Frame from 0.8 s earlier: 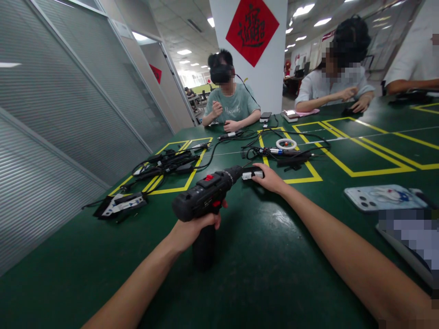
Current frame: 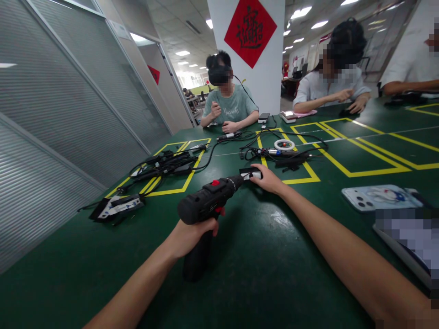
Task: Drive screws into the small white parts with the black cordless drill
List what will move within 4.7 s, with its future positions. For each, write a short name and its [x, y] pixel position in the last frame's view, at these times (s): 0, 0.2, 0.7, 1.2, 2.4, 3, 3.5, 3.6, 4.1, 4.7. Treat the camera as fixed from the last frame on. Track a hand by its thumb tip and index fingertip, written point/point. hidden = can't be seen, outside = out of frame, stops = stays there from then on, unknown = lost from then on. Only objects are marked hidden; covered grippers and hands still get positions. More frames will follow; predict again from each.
black cordless drill: [206, 209] [207, 211] [207, 210] [209, 212] [207, 211] [205, 205] [204, 206] [204, 207] [205, 203] [209, 200]
left hand: [217, 225]/[224, 219] [217, 226]/[225, 217] [217, 225]/[225, 217] [219, 225]/[224, 219] [219, 225]/[223, 218] [218, 214]/[223, 208] [218, 213]/[222, 208] [219, 213]/[223, 207] [220, 210]/[223, 206] [223, 207]/[226, 203]

